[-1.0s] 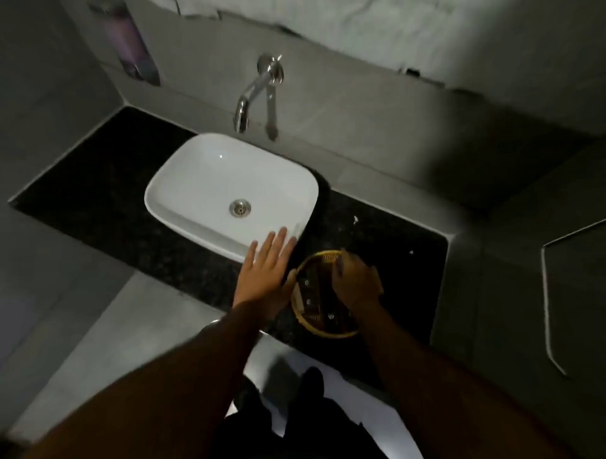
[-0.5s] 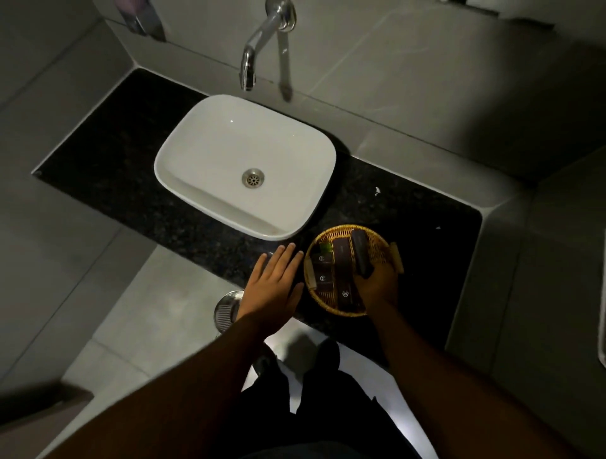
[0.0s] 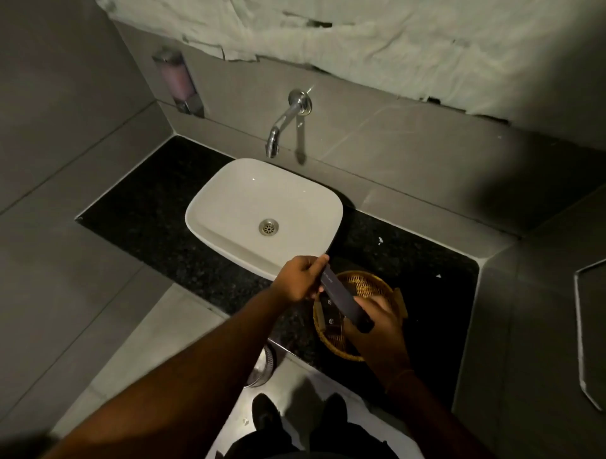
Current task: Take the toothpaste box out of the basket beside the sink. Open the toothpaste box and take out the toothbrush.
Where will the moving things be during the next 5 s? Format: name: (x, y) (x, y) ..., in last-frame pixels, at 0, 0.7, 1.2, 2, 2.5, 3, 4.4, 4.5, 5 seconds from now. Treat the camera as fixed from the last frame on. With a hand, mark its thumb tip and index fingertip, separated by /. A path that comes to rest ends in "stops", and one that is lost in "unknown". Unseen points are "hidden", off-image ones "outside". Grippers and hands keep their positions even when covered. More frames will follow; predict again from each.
long dark toothpaste box: (345, 299) (314, 323) (310, 314) (296, 305) (288, 288) (288, 285) (195, 288) (196, 312) (231, 365)
white toothbrush: hidden hidden hidden hidden hidden (298, 363) (299, 341) (306, 339) (338, 388)
left hand: (325, 255)/(323, 283) (332, 294)/(339, 292) (314, 340)/(325, 279) (309, 330)/(282, 307) (293, 282)/(276, 272) (282, 267)/(271, 269) (142, 272)/(147, 271) (155, 312)/(161, 314) (210, 361)/(204, 376)
right hand: (347, 321)/(350, 315) (357, 299)/(345, 316) (329, 293)/(326, 301) (278, 327)/(270, 346) (278, 334)/(273, 344) (285, 331)/(283, 338) (303, 342)/(300, 373) (309, 343)/(305, 372) (332, 395)/(331, 426)

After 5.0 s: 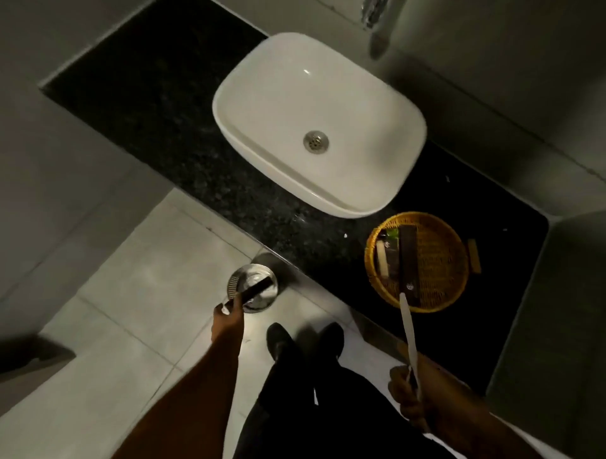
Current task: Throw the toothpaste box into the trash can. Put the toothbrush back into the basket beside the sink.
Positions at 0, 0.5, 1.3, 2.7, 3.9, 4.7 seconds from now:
long dark toothpaste box: (248, 294) (274, 289) stops
white toothbrush: (411, 345) (407, 299) (461, 264) (423, 251) (426, 267) (429, 266)
small toothpaste tube: hidden hidden (479, 288) (452, 261) (439, 251) (438, 251)
left hand: (238, 294)/(227, 307) (317, 288)/(317, 284) (448, 222)/(454, 221) (410, 252)/(400, 251) (409, 287)/(400, 274) (378, 288)/(384, 276)
right hand: (397, 350)/(407, 387) (420, 313)/(426, 352) (487, 271)/(474, 290) (452, 270)/(441, 270) (430, 264)/(430, 260) (437, 263)/(438, 265)

